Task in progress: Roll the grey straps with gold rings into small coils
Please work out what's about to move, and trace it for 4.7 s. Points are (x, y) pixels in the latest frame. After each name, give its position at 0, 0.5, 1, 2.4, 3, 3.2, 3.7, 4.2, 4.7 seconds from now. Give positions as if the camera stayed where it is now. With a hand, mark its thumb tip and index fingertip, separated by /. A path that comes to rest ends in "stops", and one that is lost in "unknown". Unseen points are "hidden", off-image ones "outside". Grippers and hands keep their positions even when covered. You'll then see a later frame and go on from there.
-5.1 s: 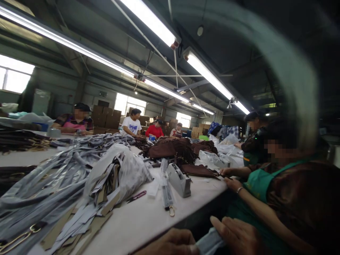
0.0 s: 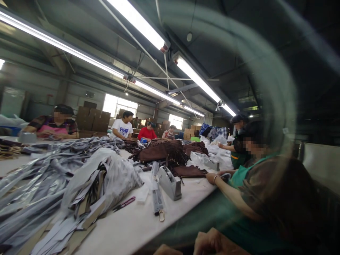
grey strap in clear plastic sleeve: hidden (177, 223) (168, 222) (158, 209) (159, 219) (161, 217) (169, 211) (178, 205) (181, 202)

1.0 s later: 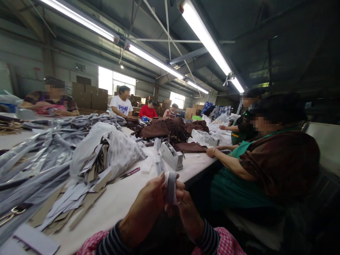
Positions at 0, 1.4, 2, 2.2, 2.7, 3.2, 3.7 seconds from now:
grey strap in clear plastic sleeve: (171, 188) (161, 177) (163, 187) (165, 185) (173, 180) (182, 176) (185, 173)
right hand: (175, 189)/(164, 198) (189, 241)/(182, 214) (180, 192)/(179, 201) (171, 181)/(174, 196) (178, 173)/(181, 188) (188, 168)/(189, 182) (186, 159)/(185, 172)

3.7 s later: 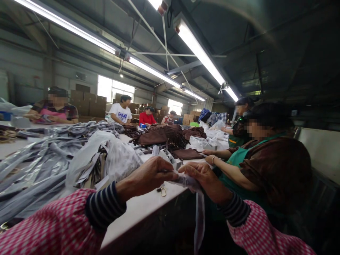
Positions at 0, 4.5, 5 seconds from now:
grey strap in clear plastic sleeve: (183, 181) (180, 189) (177, 185)
right hand: (184, 167)/(183, 180) (182, 203)/(181, 208) unknown

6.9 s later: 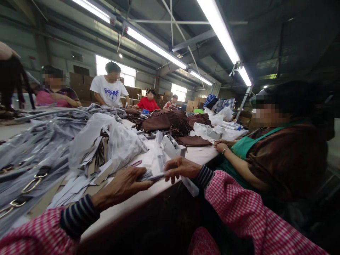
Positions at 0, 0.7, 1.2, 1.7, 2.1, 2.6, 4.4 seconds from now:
grey strap in clear plastic sleeve: (153, 176) (160, 176) (154, 183) (140, 191) (144, 193) (150, 188) (143, 180)
left hand: (153, 182)/(142, 185) (160, 177)/(151, 176) (155, 187)/(144, 187) (149, 178)/(135, 182) (149, 173)/(131, 182) (152, 195)/(137, 198) (134, 187)/(140, 187)
right hand: (165, 177)/(165, 178) (160, 178)/(159, 182) (151, 188)/(158, 182) (151, 198)/(147, 193) (157, 198)/(164, 204) (161, 186)/(172, 189) (147, 189)/(145, 181)

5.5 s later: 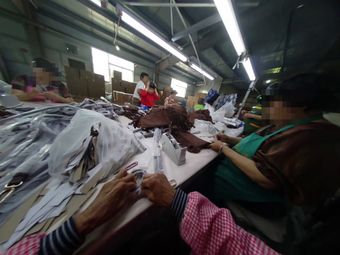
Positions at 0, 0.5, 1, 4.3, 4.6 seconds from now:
grey strap in clear plastic sleeve: (139, 180) (137, 183) (138, 179) (128, 172) (130, 184)
left hand: (138, 191)/(140, 196) (140, 193)/(138, 197) (142, 193)/(143, 189) (126, 165)/(130, 169) (131, 173)/(135, 177)
right hand: (140, 192)/(143, 193) (140, 193)/(136, 185) (139, 192)/(138, 187) (160, 197)/(157, 206) (155, 197)/(147, 207)

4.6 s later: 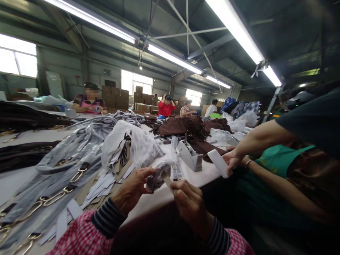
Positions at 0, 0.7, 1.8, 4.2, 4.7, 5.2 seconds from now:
grey strap in clear plastic sleeve: (158, 178) (152, 178) (149, 182) hidden (155, 177) (151, 170)
beige and white paper strip: (169, 183) (154, 186) hidden hidden (154, 181) (150, 172)
left hand: (159, 169)/(160, 174) (156, 188)/(152, 190) (152, 188)/(152, 177) unknown
right hand: (177, 192)/(171, 198) (156, 190)/(156, 191) (152, 188)/(152, 186) (164, 193)/(162, 179) (199, 151)/(201, 154) (201, 150)/(201, 152)

